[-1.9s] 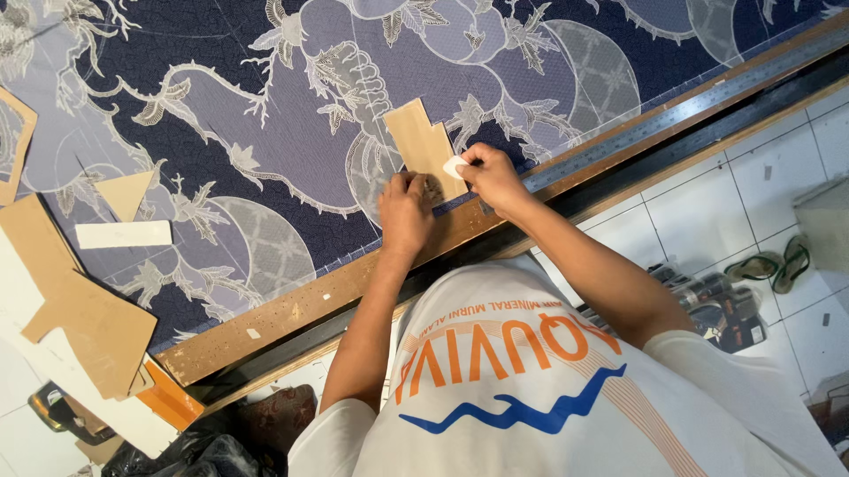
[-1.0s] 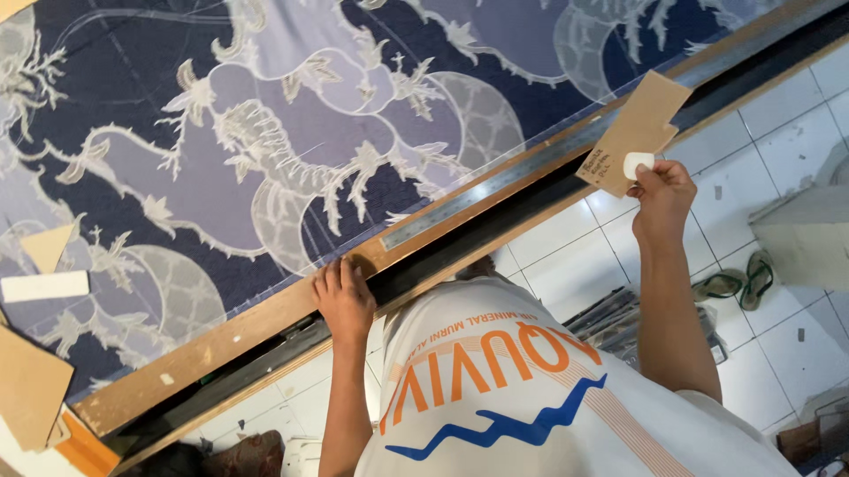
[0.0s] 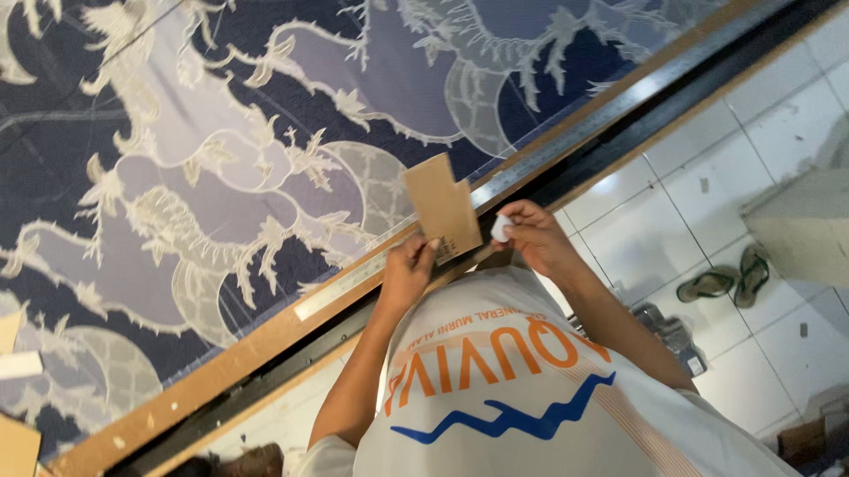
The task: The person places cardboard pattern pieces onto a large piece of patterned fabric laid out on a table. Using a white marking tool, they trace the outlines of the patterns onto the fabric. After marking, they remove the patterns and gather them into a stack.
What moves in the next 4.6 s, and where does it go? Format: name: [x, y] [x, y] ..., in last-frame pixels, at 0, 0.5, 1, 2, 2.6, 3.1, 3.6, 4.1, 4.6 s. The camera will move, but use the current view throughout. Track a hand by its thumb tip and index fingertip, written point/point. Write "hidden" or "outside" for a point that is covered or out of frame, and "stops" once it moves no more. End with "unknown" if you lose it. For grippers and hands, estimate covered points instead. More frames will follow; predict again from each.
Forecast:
notched brown cardboard pattern piece: [442, 207] [534, 165] [548, 172] [610, 147] [565, 151] [538, 156] [499, 169] [537, 161] [554, 144]
left hand: [435, 244]/[436, 250] [525, 204]/[530, 202] [538, 217]/[544, 218] [599, 184]/[598, 180] [564, 197]/[562, 194] [540, 202]/[538, 196] [551, 202]/[538, 188] [544, 184]/[537, 177] [554, 163]/[549, 162]
right hand: [506, 228]/[502, 220] [564, 182]/[560, 182] [557, 196]/[549, 197] [607, 161]/[600, 160] [566, 171]/[556, 170] [543, 177]/[537, 163] [536, 196]/[526, 194] [565, 171]/[561, 170] [589, 152]/[581, 147]

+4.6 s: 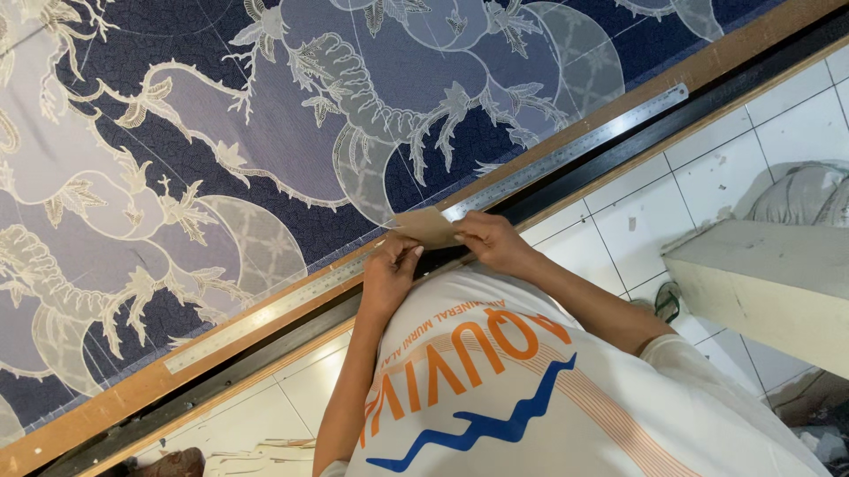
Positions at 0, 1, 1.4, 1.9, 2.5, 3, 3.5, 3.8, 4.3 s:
notched brown cardboard pattern piece: [424, 228] [461, 119] [461, 116] [461, 116] [462, 116] [460, 120] [465, 113] stops
left hand: [420, 250]/[417, 247] [432, 231]/[429, 229] [430, 230]/[428, 228] [431, 231]/[427, 227] [432, 235]/[429, 231] [432, 236]/[430, 233] [472, 163]/[466, 133] [475, 153]/[468, 126] [472, 149]/[471, 122]
right hand: [459, 239]/[453, 232] [488, 136]/[491, 122] [488, 133]/[490, 119] [488, 129]/[488, 118] [491, 132]/[490, 122] [490, 135]/[489, 124] [489, 133]/[490, 126] [488, 133]/[488, 123] [493, 134]/[496, 124]

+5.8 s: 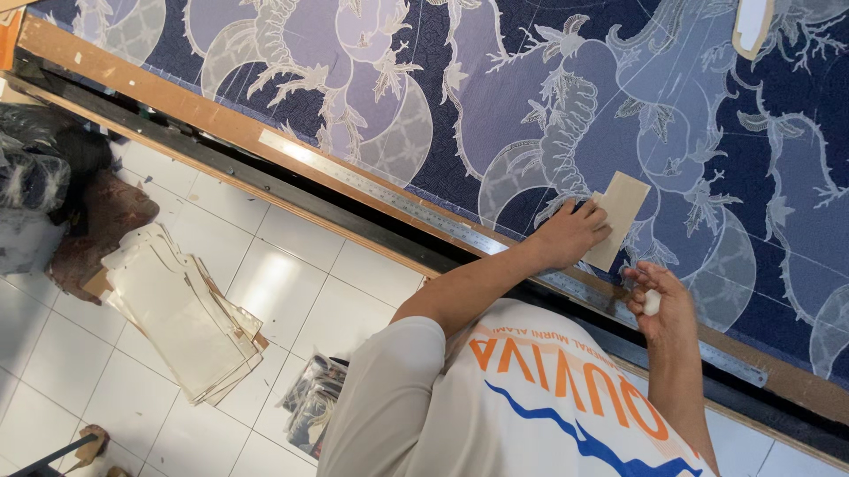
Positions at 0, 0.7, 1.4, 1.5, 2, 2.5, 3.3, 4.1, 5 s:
notched brown cardboard pattern piece: [617, 219] [617, 219] [619, 217] [618, 218] [622, 217] [624, 216] [606, 235] [619, 218] [620, 216]
white tailor's chalk: [651, 302] [650, 295] [657, 242] [666, 230] [831, 274] [639, 271] [622, 170] [674, 197] hidden
left hand: [583, 244]/[607, 226] [581, 244]/[606, 229] [584, 244]/[611, 226] [585, 244]/[611, 226] [587, 240]/[619, 224] [587, 246]/[632, 217] [584, 242]/[622, 215] [583, 245]/[635, 211] [582, 243]/[634, 212]
right hand: [650, 268]/[645, 267] [649, 274]/[652, 266] [659, 240]/[669, 226] [669, 227]/[680, 213] [844, 275]/outside [642, 273]/[646, 266] [625, 185]/[627, 173] [677, 201]/[685, 203] [632, 225]/[641, 224]

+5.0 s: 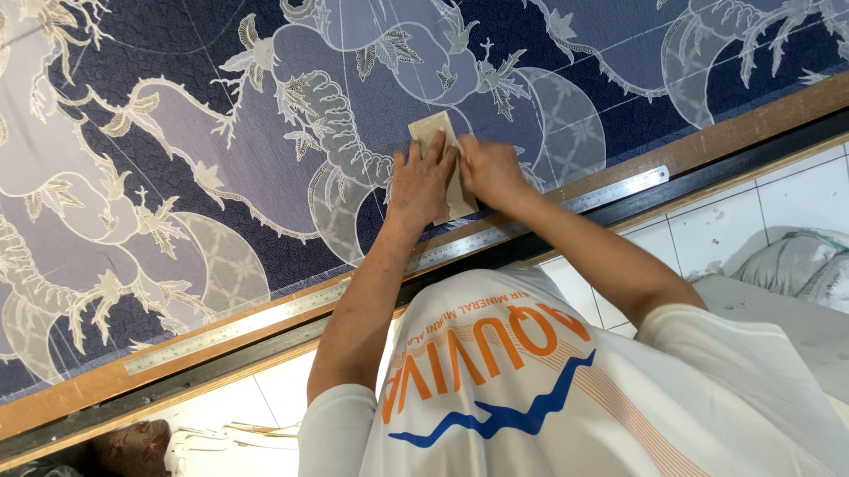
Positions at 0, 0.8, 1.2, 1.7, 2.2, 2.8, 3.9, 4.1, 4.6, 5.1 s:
notched brown cardboard pattern piece: [446, 159] [445, 161] [441, 162] [442, 165] [441, 158] [443, 167] [435, 144] [434, 146] [430, 129] [440, 163]
white tailor's chalk: hidden [486, 210] [478, 212] [452, 225] [483, 209] [522, 190] [432, 220] [432, 223] [421, 182] [410, 140]
left hand: [440, 207]/[452, 145] [440, 199]/[448, 154] [442, 195]/[444, 188] [439, 205]/[446, 189] [440, 208]/[446, 182] [445, 202]/[448, 188] [475, 211]/[463, 188] [474, 210]/[466, 189] [473, 212]/[460, 182] [466, 199]/[455, 176]
right hand: [461, 156]/[466, 150] [492, 214]/[491, 201] [486, 213]/[482, 208] [471, 226]/[458, 223] [456, 226]/[441, 224] [533, 190]/[532, 186] [447, 208]/[435, 215] [442, 212]/[433, 218] [438, 187]/[432, 184] [424, 134]/[407, 132]

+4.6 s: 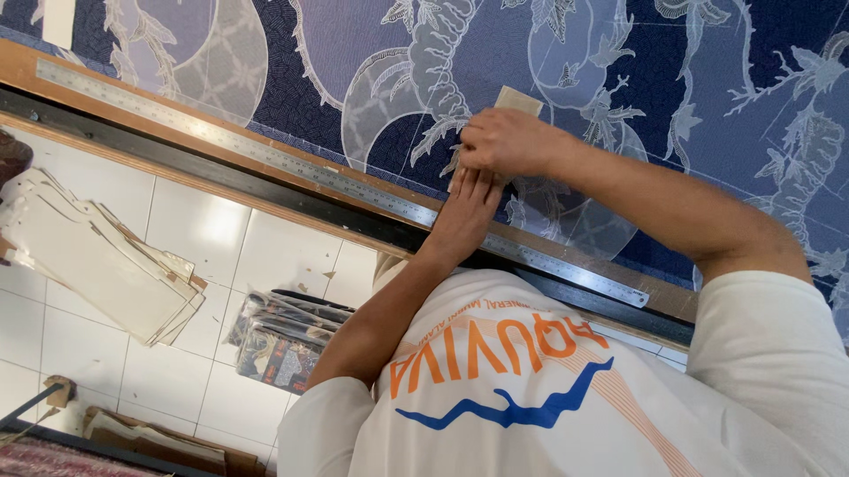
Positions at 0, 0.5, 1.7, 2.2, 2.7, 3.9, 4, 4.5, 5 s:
notched brown cardboard pattern piece: [515, 106] [495, 143] [501, 150] [507, 140] [502, 144] [529, 239] [504, 256] [349, 239] [354, 192]
white tailor's chalk: [471, 145] [495, 99] [493, 105] [524, 41] [511, 82] [588, 231] [582, 250] hidden hidden
left hand: [484, 207]/[498, 174] [489, 191]/[498, 165] [485, 172]/[495, 142] [487, 172]/[495, 144] [484, 177]/[496, 147] [495, 253]/[502, 238] [468, 264]/[471, 252] [326, 259]/[328, 253] [211, 189]/[210, 184]
right hand: [480, 161]/[478, 155] [510, 105]/[499, 91] [509, 122]/[500, 114] [539, 58]/[530, 44] [523, 88]/[520, 80] [608, 226]/[605, 217] [592, 239]/[590, 234] [359, 280]/[355, 274] [370, 236]/[368, 234]

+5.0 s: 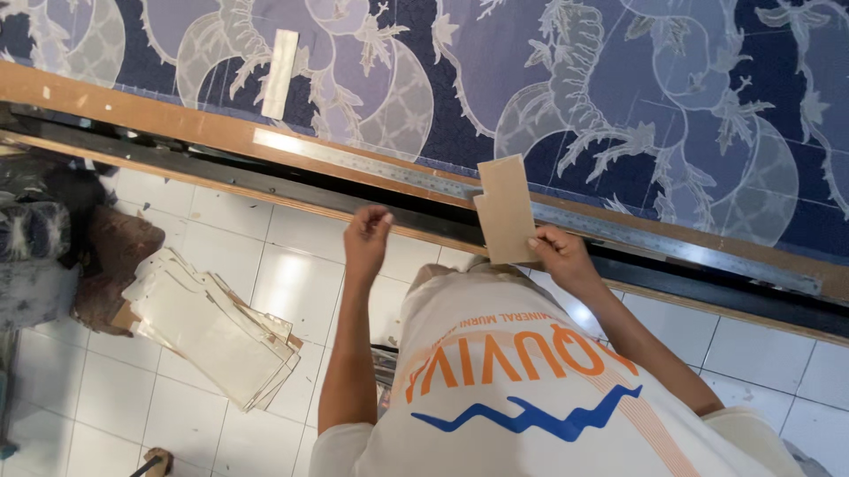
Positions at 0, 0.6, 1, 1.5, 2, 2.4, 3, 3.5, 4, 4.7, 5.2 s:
notched brown cardboard pattern piece: [505, 209] [479, 138] [443, 103] [432, 97] stops
white tailor's chalk: hidden hidden hidden [383, 138] [315, 89] [304, 64] hidden hidden hidden hidden outside
left hand: [389, 216]/[386, 213] [228, 105]/[220, 95] [193, 100]/[183, 82] [234, 96]/[230, 65] [264, 104]/[270, 73] [259, 101]/[268, 72] [256, 97]/[246, 62] [259, 100]/[255, 69] [259, 100]/[265, 68] [261, 101]/[266, 59] [258, 98]/[264, 57]
right hand: [532, 243]/[527, 243] [481, 170]/[479, 171] [440, 129]/[454, 123] [383, 116]/[386, 122] [313, 85]/[316, 80] [299, 63]/[305, 62] [288, 55]/[296, 57] [285, 52]/[291, 55] [287, 50]/[293, 48] [278, 45]/[287, 34] outside

